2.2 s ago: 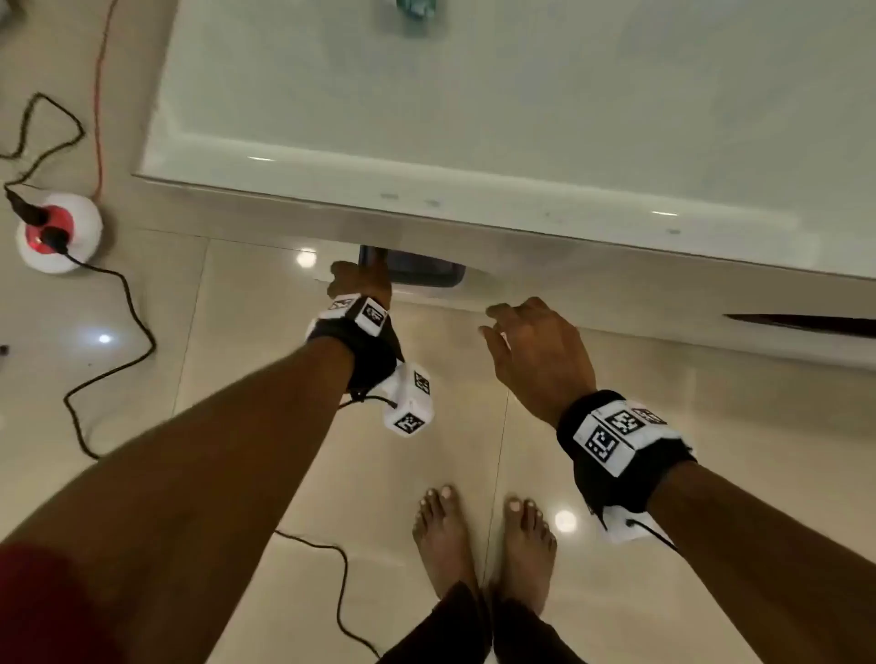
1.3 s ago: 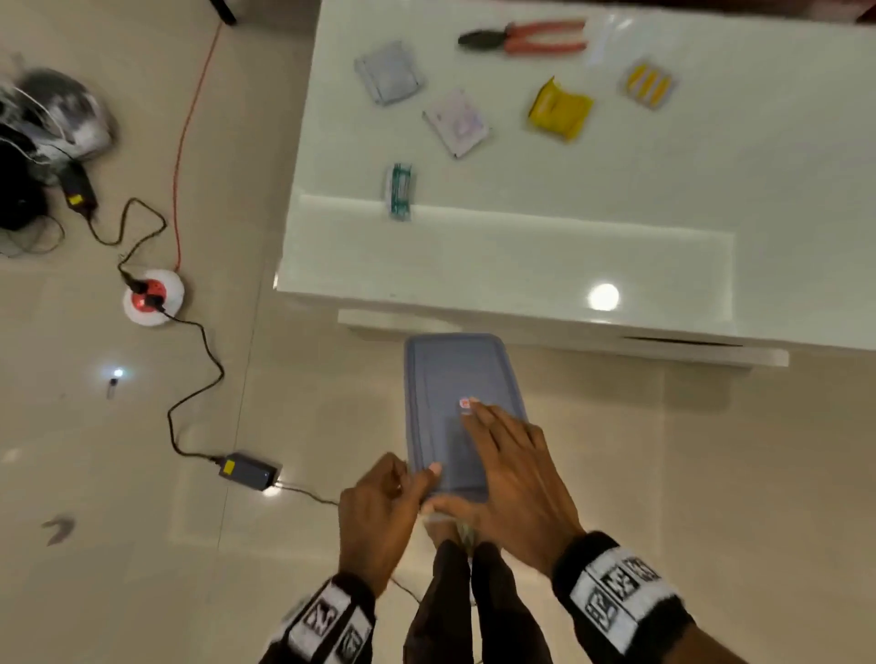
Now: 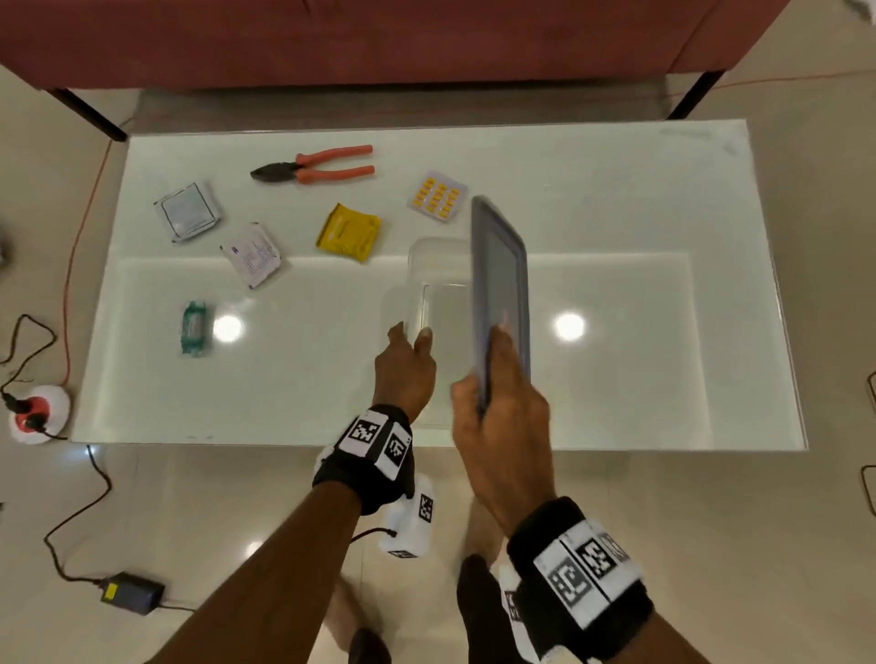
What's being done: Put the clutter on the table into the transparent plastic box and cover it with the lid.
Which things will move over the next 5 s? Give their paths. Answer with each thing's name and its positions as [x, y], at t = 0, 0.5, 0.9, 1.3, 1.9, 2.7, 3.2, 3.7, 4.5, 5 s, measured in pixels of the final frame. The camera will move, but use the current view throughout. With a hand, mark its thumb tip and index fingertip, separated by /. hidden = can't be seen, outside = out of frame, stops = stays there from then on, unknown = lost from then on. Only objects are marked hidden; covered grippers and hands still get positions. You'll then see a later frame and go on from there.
large transparent plastic box: [452, 333] [427, 318] [431, 315] [431, 315] [431, 315] [431, 315] [431, 315] [409, 333] [366, 288] [396, 287]
large blue-grey rectangular lid: [500, 301] [556, 300] stops
green wrapped bandage roll: [194, 329] [194, 329] [194, 329] [185, 314] [294, 248] [296, 205] [296, 205] [296, 205] [296, 205] hidden
white printed sachet: [252, 255] [252, 255] [252, 255] [227, 246] [401, 234] [368, 240] [368, 240] [368, 240] [368, 240] hidden
yellow packet: [349, 233] [349, 233] [349, 233] [349, 233] [349, 233] [353, 226] [363, 190] [384, 250] [323, 211] [323, 211]
blister pack of yellow pills: [438, 197] [438, 197] [438, 197] [438, 197] [438, 197] [435, 200] [454, 222] [467, 228] [456, 181] hidden
left hand: [423, 323]/[409, 326] [373, 331]/[372, 324] [290, 309]/[268, 308] [205, 314]/[170, 307] [340, 265]/[328, 240] [357, 231]/[326, 219] [363, 184]/[347, 199] [363, 278]/[365, 254] [304, 222]/[297, 214] [231, 231]/[191, 205]
right hand: [459, 373]/[486, 326] [613, 330]/[645, 320] [317, 285]/[333, 264] [223, 271]/[257, 240] [392, 260]/[403, 269] [394, 187]/[427, 164] [418, 190]/[422, 172] [436, 208]/[434, 175] [401, 143]/[430, 147] [198, 217]/[241, 226]

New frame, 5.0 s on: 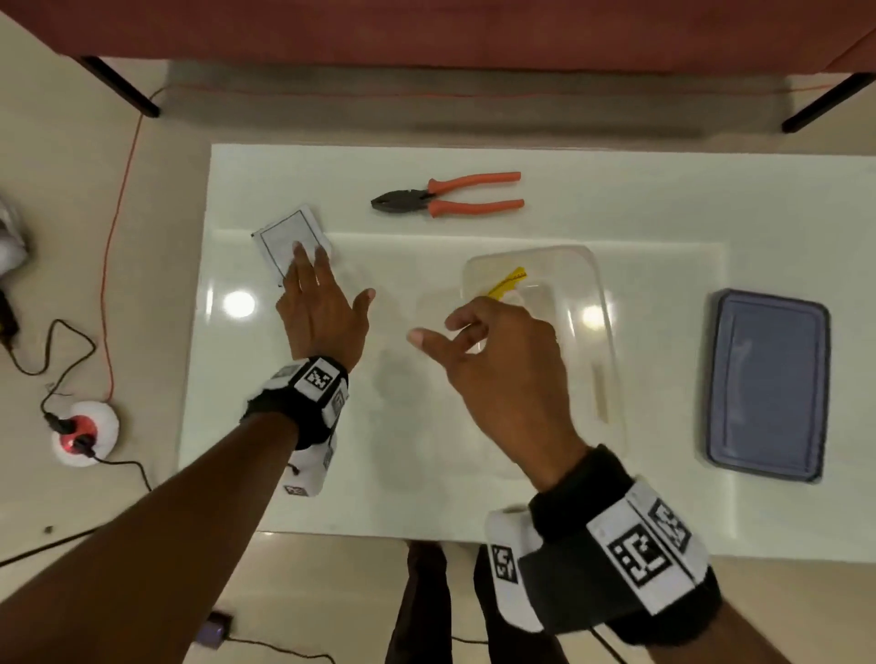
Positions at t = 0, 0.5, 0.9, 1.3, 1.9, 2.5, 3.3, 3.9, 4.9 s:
large transparent plastic box: [547, 356] [547, 356] [547, 356] [547, 356] [547, 356] [547, 356] [547, 356] [547, 356] [573, 380]
large blue-grey rectangular lid: [768, 385] [768, 385] [768, 385] [768, 385] [768, 385] [768, 385] [796, 313] [617, 404] [595, 377]
square grey-white packet: [292, 244] [307, 299] [307, 331] [355, 323] [520, 425] [551, 434] [551, 434] hidden hidden
orange-handled pliers: [445, 196] [444, 196] [425, 223] [423, 143] [685, 307] [575, 392] [603, 379] hidden hidden
left hand: [368, 286]/[317, 249] [328, 314]/[295, 308] [320, 319]/[267, 297] [326, 292]/[307, 286] [531, 392]/[488, 345] [514, 397]/[505, 362] [696, 418]/[675, 384] [567, 436]/[538, 413] [585, 368]/[535, 313]
right hand: [411, 326]/[445, 324] [384, 205]/[418, 175] [391, 225]/[397, 210] [400, 152]/[407, 122] [671, 272]/[674, 269] [582, 321]/[601, 342] [754, 381]/[781, 352] [679, 457]/[671, 442] [609, 374]/[675, 329]

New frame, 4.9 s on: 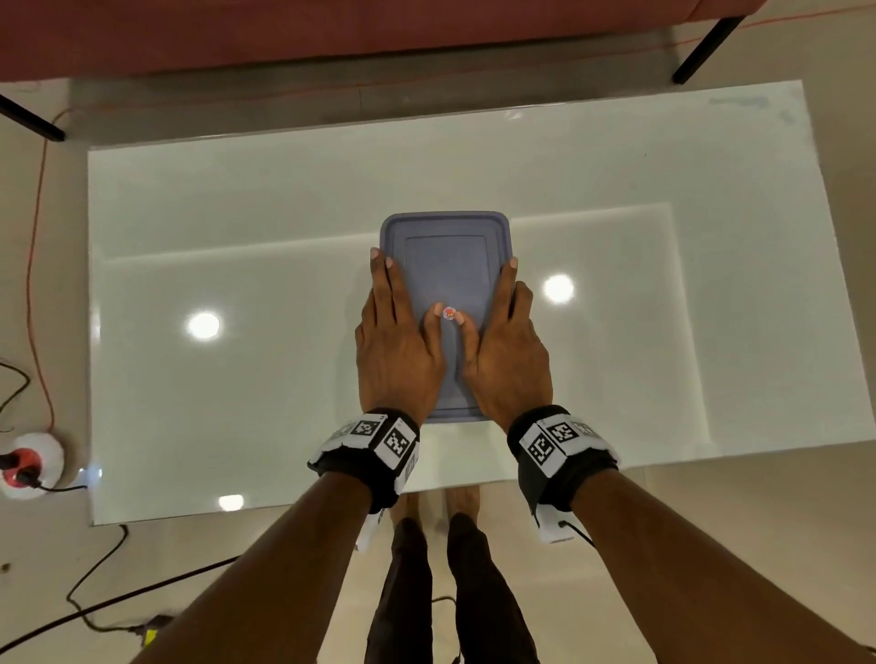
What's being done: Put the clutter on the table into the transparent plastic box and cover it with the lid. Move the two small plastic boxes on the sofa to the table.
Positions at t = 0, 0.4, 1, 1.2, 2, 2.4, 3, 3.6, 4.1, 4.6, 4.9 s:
large transparent plastic box: [445, 326] [434, 333] [262, 382] [255, 386] stops
large blue-grey rectangular lid: [446, 315] [431, 322] [237, 378] stops
left hand: [435, 308]/[384, 264] [415, 314]/[365, 270] [197, 387]/[145, 346] [149, 488]/[113, 418] outside outside outside outside outside outside outside
right hand: [455, 310]/[512, 261] [432, 319]/[494, 268] [217, 405]/[273, 317] [225, 493]/[249, 386] outside outside outside outside outside outside outside

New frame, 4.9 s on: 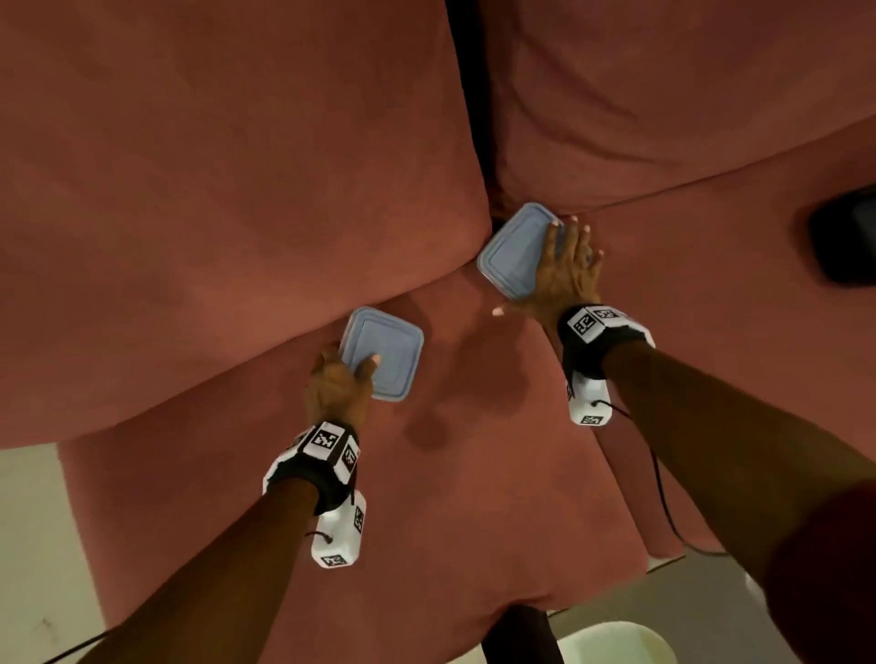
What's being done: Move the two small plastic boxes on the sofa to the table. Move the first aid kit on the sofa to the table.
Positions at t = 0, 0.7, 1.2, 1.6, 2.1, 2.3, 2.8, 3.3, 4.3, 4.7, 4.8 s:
small square box with blue lid: [382, 353] [623, 551] outside outside outside stops
small square box with blue lid: [524, 252] [768, 627] outside outside outside stops
black first aid kit: [849, 237] [849, 237] [849, 237] [849, 237] [849, 237] [849, 237] [849, 237] outside outside stops
left hand: [381, 352]/[343, 351] [621, 547]/[579, 515] outside outside outside [860, 647]/[824, 627] [860, 349]/[826, 351] [846, 270]/[812, 238] outside outside outside
right hand: [494, 311]/[559, 225] [711, 625]/[819, 649] outside outside outside outside outside outside outside outside outside

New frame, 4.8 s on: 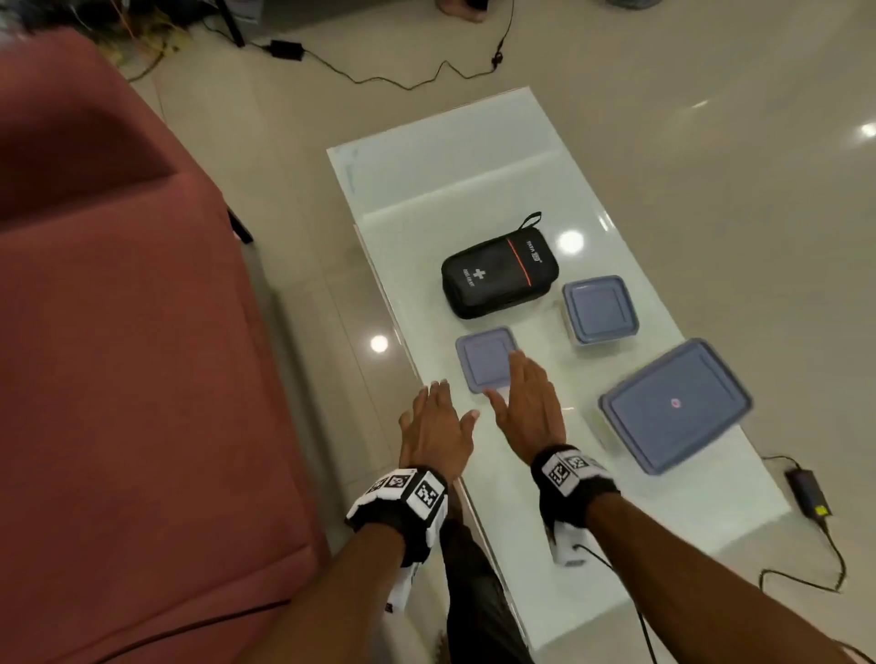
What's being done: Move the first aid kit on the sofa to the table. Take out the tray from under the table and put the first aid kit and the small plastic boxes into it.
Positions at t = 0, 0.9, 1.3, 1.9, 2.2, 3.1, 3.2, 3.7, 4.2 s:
dark perforated tray: hidden hidden hidden hidden [565, 215] [565, 215] [565, 215] [553, 221] [542, 227]
left hand: [471, 405]/[441, 378] outside/[754, 663] outside outside outside [787, 106]/[757, 140] [760, 107]/[736, 135] [609, 173]/[597, 196] [588, 217]/[580, 244]
right hand: [489, 386]/[514, 352] outside outside outside outside [803, 53]/[770, 46] [762, 66]/[732, 63] [589, 158]/[572, 153] [529, 198]/[526, 199]

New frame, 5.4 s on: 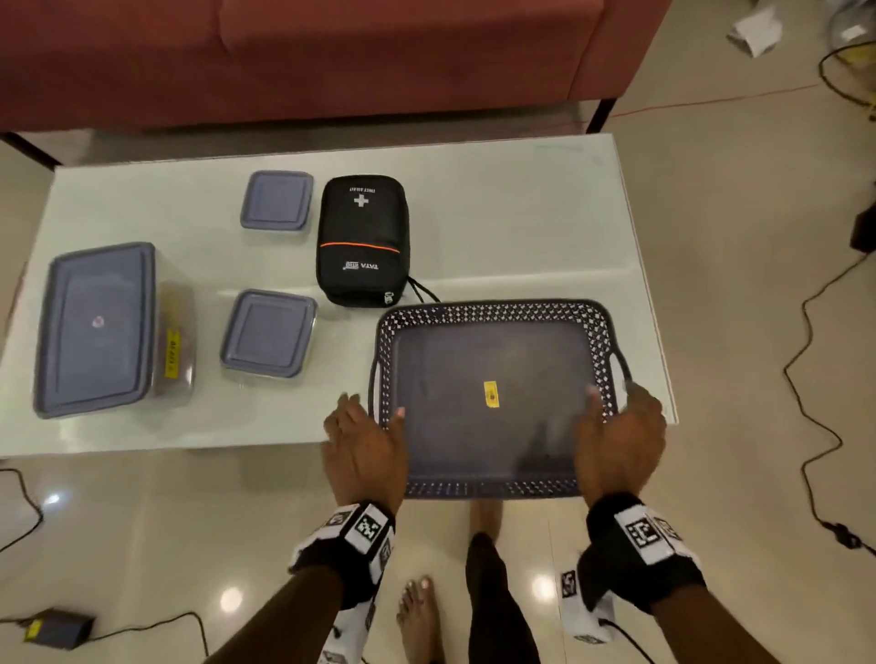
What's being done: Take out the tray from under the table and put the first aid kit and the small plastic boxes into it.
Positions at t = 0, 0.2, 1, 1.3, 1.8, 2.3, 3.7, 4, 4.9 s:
small square box with blue lid: [276, 201] [276, 201] [276, 201] [276, 201] [276, 201] [276, 201] [276, 201] [276, 201] [412, 335]
small square box with blue lid: [268, 333] [268, 333] [268, 333] [268, 333] [268, 333] [265, 331] [408, 261] stops
black first aid kit: [363, 240] [363, 240] [381, 192] [476, 246] [522, 284] [528, 289] stops
dark perforated tray: [495, 397] [500, 391] [477, 354] [463, 303] [462, 294] stops
left hand: [398, 414]/[357, 405] [407, 351]/[368, 340] [362, 319]/[365, 336] [369, 267]/[348, 268] [366, 301]/[340, 264] [208, 318]/[212, 319] [288, 263]/[292, 271] [256, 250]/[261, 262] [391, 345]/[374, 339]
right hand: [597, 394]/[628, 392] [448, 308]/[492, 290] [335, 214]/[416, 169] [430, 263]/[520, 209] [482, 307]/[552, 266] [267, 378]/[285, 292] [295, 227]/[330, 177] [262, 242]/[282, 170] [400, 380]/[423, 313]

